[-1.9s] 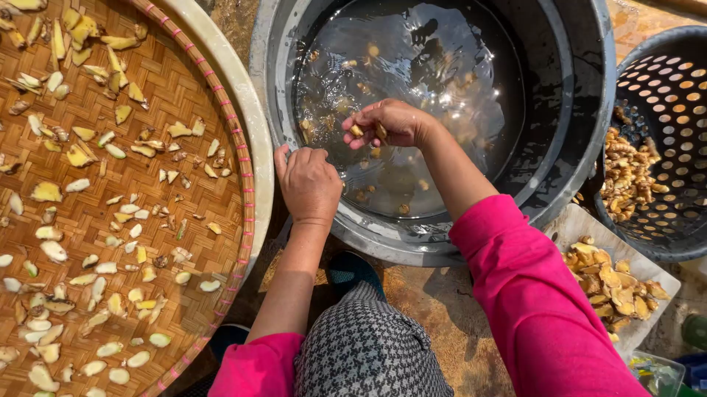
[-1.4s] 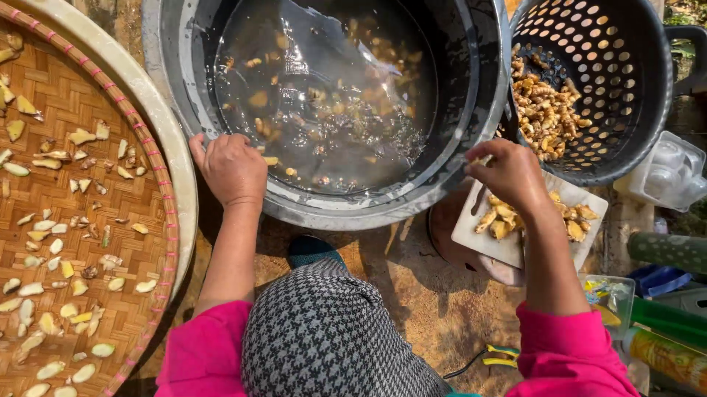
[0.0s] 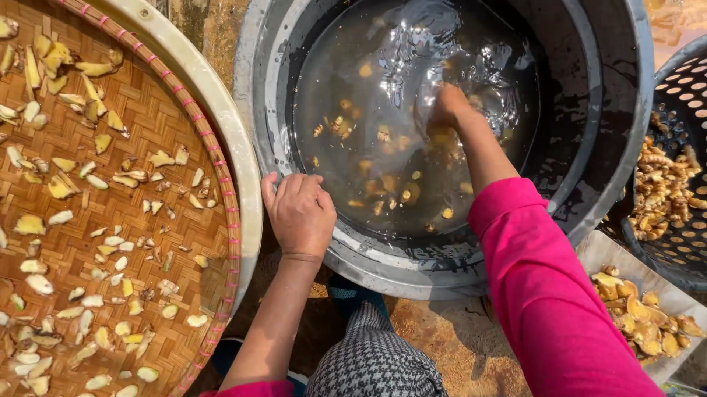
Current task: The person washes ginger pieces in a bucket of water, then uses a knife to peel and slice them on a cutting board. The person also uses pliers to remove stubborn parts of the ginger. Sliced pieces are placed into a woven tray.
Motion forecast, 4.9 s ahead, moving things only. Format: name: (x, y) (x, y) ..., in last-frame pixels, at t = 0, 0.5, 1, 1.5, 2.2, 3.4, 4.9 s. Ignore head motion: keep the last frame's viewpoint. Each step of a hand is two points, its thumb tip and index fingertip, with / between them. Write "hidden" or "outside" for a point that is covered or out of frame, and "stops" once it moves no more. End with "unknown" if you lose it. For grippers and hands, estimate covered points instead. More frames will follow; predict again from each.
larger handful of ginger pieces: (440, 132) (484, 181) (557, 288) (635, 335) (634, 378) (575, 341) hidden
left hand: (316, 188)/(320, 182) (350, 203)/(347, 195) (495, 253)/(462, 203) (548, 312)/(547, 248) (599, 329)/(596, 311) (583, 350)/(583, 349) unknown
right hand: (434, 120)/(439, 104) (495, 171)/(465, 161) (602, 302)/(585, 267) (666, 345)/(659, 322) outside/(675, 366) (645, 388)/(660, 365) outside

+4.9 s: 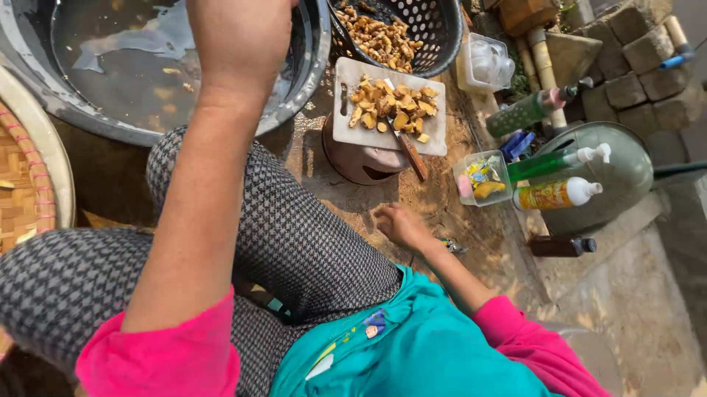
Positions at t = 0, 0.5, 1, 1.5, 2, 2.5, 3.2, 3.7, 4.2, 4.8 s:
wide-bladed knife with wooden handle: (401, 138) (401, 138) (401, 138) (401, 138) (401, 138) (401, 138) (401, 134) (416, 145) stops
larger handful of ginger pieces: hidden outside (271, 55) (367, 124) (374, 117) (374, 117) (374, 117) (374, 117) (374, 117) hidden
round ginger chunk: hidden hidden hidden hidden hidden hidden hidden (394, 121) (382, 157) (338, 149)
right hand: (379, 225)/(377, 217) (443, 200)/(442, 193) (423, 153)/(422, 148) (414, 136)/(415, 134) (442, 140)/(443, 142) (409, 166)/(416, 146) (395, 143)/(405, 128) (397, 127)/(401, 118) (389, 160)/(390, 155) (369, 139)/(365, 132)

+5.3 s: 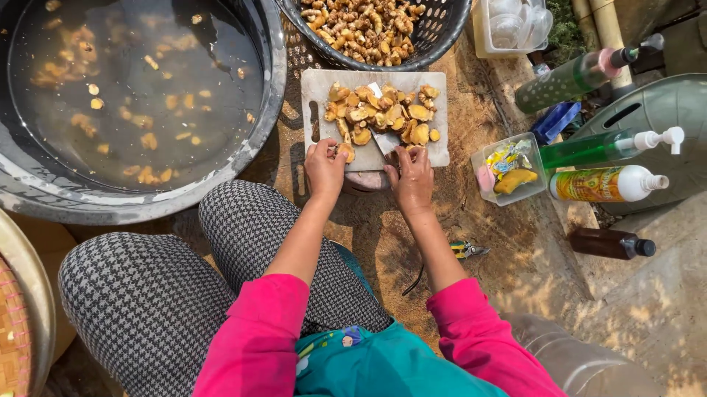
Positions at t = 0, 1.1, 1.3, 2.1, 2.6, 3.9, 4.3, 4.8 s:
wide-bladed knife with wooden handle: (389, 147) (387, 167) (370, 183) (389, 178) (379, 161) (420, 143) (450, 196) (475, 240)
yellow and green pliers: (465, 250) (465, 250) (465, 250) (465, 250) (465, 250) (465, 250) (465, 250) (512, 256)
round ginger chunk: (346, 153) (341, 151) (342, 150) (361, 148) (360, 150) (363, 104) (351, 117) (356, 111)
left hand: (347, 155)/(337, 144) (339, 158)/(331, 139) (338, 158)/(330, 138) (360, 158)/(354, 141) (359, 153)/(354, 143) (357, 102)/(350, 97) (356, 124)/(342, 103) (370, 123)/(341, 90)
right hand: (388, 168)/(396, 148) (391, 187)/(390, 171) (374, 194)/(372, 177) (396, 203)/(395, 196) (384, 186)/(392, 185) (407, 163)/(412, 163) (446, 226)/(465, 237) (446, 241)/(463, 254)

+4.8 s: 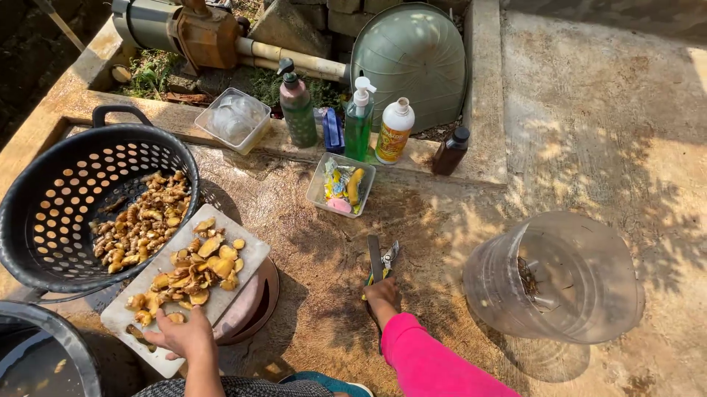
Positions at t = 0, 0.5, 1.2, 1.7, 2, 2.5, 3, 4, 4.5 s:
wide-bladed knife with wooden handle: (377, 268) (366, 291) (259, 296) (236, 314) (200, 312) (215, 317) (230, 288) (214, 292) (215, 295)
yellow and green pliers: (387, 262) (353, 303) (209, 322) (184, 369) (179, 378) (172, 377) (221, 345) (207, 339) (207, 342)
left hand: (199, 308)/(157, 315) (239, 307)/(230, 300) (254, 309)/(257, 308) (236, 345)/(230, 330) (230, 357)/(221, 339) (225, 352)/(215, 338) (242, 346)/(235, 333) (232, 348)/(228, 344) (231, 348)/(227, 346)
right hand: (364, 291)/(388, 282) (357, 309)/(359, 309) (261, 321)/(259, 312) (253, 322)/(239, 307) (234, 324)/(224, 309) (243, 326)/(230, 314) (235, 301)/(246, 304) (225, 294)/(241, 299) (230, 297)/(246, 302)

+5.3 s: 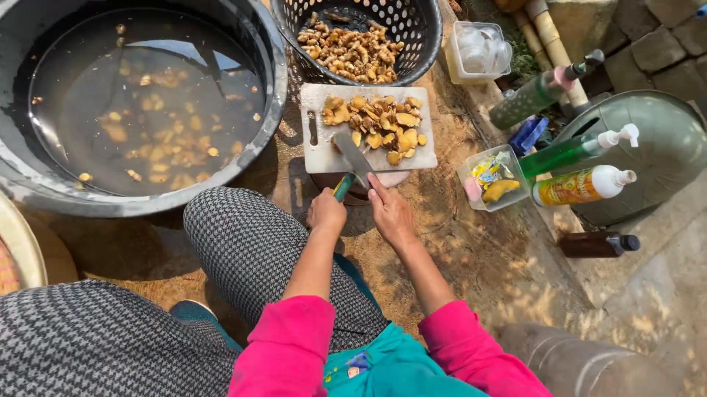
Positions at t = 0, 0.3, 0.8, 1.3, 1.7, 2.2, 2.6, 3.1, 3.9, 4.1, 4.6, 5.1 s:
wide-bladed knife with wooden handle: (359, 165) (360, 163) (374, 174) (374, 171) (389, 180) (375, 145) (380, 141) (384, 155) (399, 159) (390, 154) stops
yellow and green pliers: (345, 185) (351, 187) (354, 185) (355, 180) (358, 178) (356, 181) (355, 178) (355, 177) (362, 178) stops
left hand: (344, 199)/(336, 197) (345, 208)/(339, 200) (345, 204)/(342, 197) (345, 201)/(343, 196) (349, 200)/(345, 196) (351, 200)/(345, 197) (353, 196)/(348, 195) (353, 194)/(348, 194) (361, 180)/(367, 194) stops
right hand: (374, 192)/(373, 174) (373, 189)/(370, 172) (386, 198)/(383, 180) (388, 196)/(384, 179) (404, 206)/(401, 190) (386, 152)/(386, 164) (385, 151)/(393, 167) (387, 164)/(392, 178) (402, 175)/(402, 183) (396, 160)/(394, 173) (397, 166)/(395, 180) (396, 165)/(394, 179)

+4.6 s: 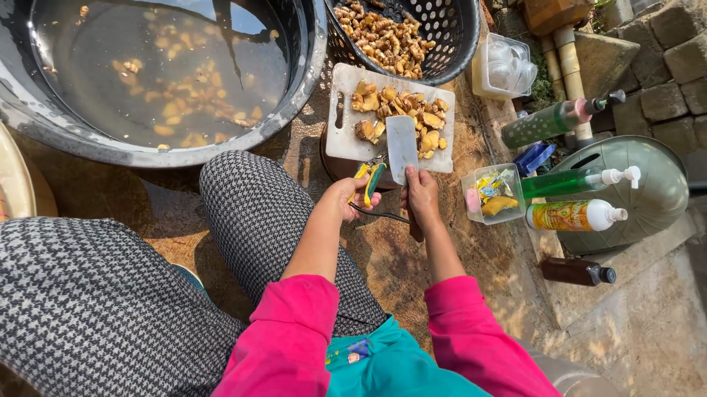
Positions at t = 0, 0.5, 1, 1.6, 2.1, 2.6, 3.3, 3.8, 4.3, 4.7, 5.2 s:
wide-bladed knife with wooden handle: (404, 160) (402, 160) (409, 165) (401, 159) (384, 161) (383, 160) (385, 167) (390, 161) (393, 191) (398, 160) (398, 167)
left hand: (367, 175)/(374, 187) (367, 176)/(375, 188) (365, 164)/(371, 181) (367, 172)/(366, 190) (393, 185)/(379, 199) (367, 195)/(354, 188) stops
right hand: (411, 170)/(406, 184) (410, 169)/(405, 182) (411, 182)/(409, 171) (399, 176)/(399, 162) (381, 182)/(386, 165) (388, 187)/(390, 168) (393, 193)/(394, 173) (395, 188)/(397, 169) (400, 214)/(400, 195) (411, 168)/(405, 176) (404, 175)/(401, 184)

